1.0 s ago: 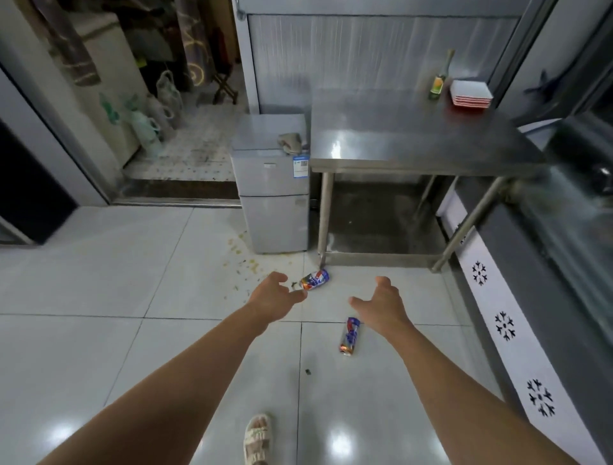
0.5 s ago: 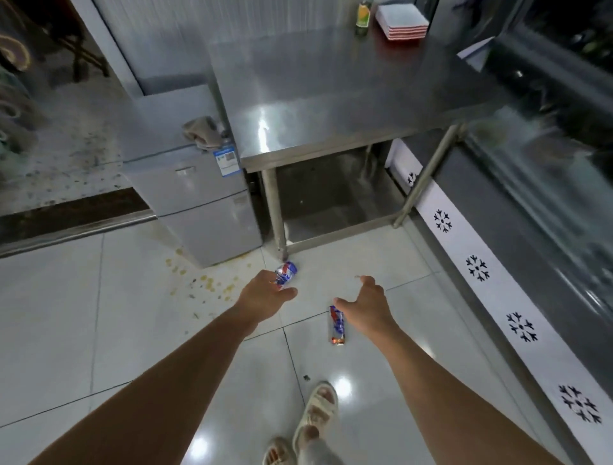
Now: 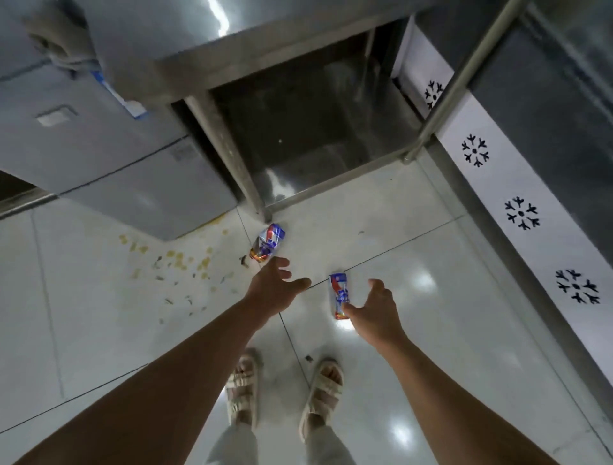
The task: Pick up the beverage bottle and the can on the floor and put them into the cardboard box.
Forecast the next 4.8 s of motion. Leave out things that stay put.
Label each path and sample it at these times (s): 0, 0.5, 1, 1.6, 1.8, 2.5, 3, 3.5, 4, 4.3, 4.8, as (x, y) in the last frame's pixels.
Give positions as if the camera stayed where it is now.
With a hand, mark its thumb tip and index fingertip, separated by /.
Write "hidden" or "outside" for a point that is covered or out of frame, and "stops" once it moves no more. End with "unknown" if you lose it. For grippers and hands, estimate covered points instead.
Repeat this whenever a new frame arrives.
dented blue and silver can: (267, 243) (267, 243) (267, 243) (270, 241) (270, 241) (285, 239) (304, 228) (395, 331) hidden hidden hidden
tall blue and silver can: (340, 295) (340, 295) (337, 291) (300, 257) (300, 254) (319, 260) (361, 262) (511, 463) hidden hidden hidden
left hand: (310, 277)/(291, 260) (310, 281)/(302, 270) (304, 283)/(298, 273) (271, 258)/(260, 242) (275, 257)/(259, 238) (288, 261)/(272, 243) (306, 266)/(282, 233) (387, 455)/(359, 339) unknown
right hand: (345, 305)/(368, 284) (329, 300)/(349, 289) (328, 296)/(345, 290) (291, 265)/(308, 256) (292, 260)/(308, 252) (311, 266)/(329, 256) (349, 270)/(380, 256) outside unknown

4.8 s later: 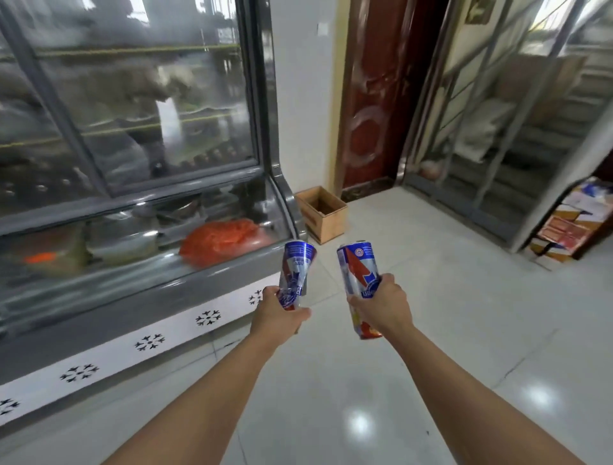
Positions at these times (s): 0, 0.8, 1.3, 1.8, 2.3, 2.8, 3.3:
dented blue and silver can: (294, 279) (366, 170) (370, 140) (361, 123) (343, 131) (327, 156) (323, 196)
tall blue and silver can: (362, 288) (407, 180) (396, 147) (381, 130) (360, 135) (341, 158) (331, 196)
left hand: (308, 312)/(286, 294) (374, 187)/(358, 181) (378, 152)/(364, 148) (368, 133)/(357, 131) (351, 137)/(341, 140) (334, 161)/(327, 164) (329, 199)/(322, 203)
right hand: (346, 294)/(374, 280) (399, 182)/(415, 178) (390, 149)/(402, 145) (377, 132)/(385, 128) (357, 135)/(361, 134) (339, 159)/(343, 158) (329, 197)/(331, 195)

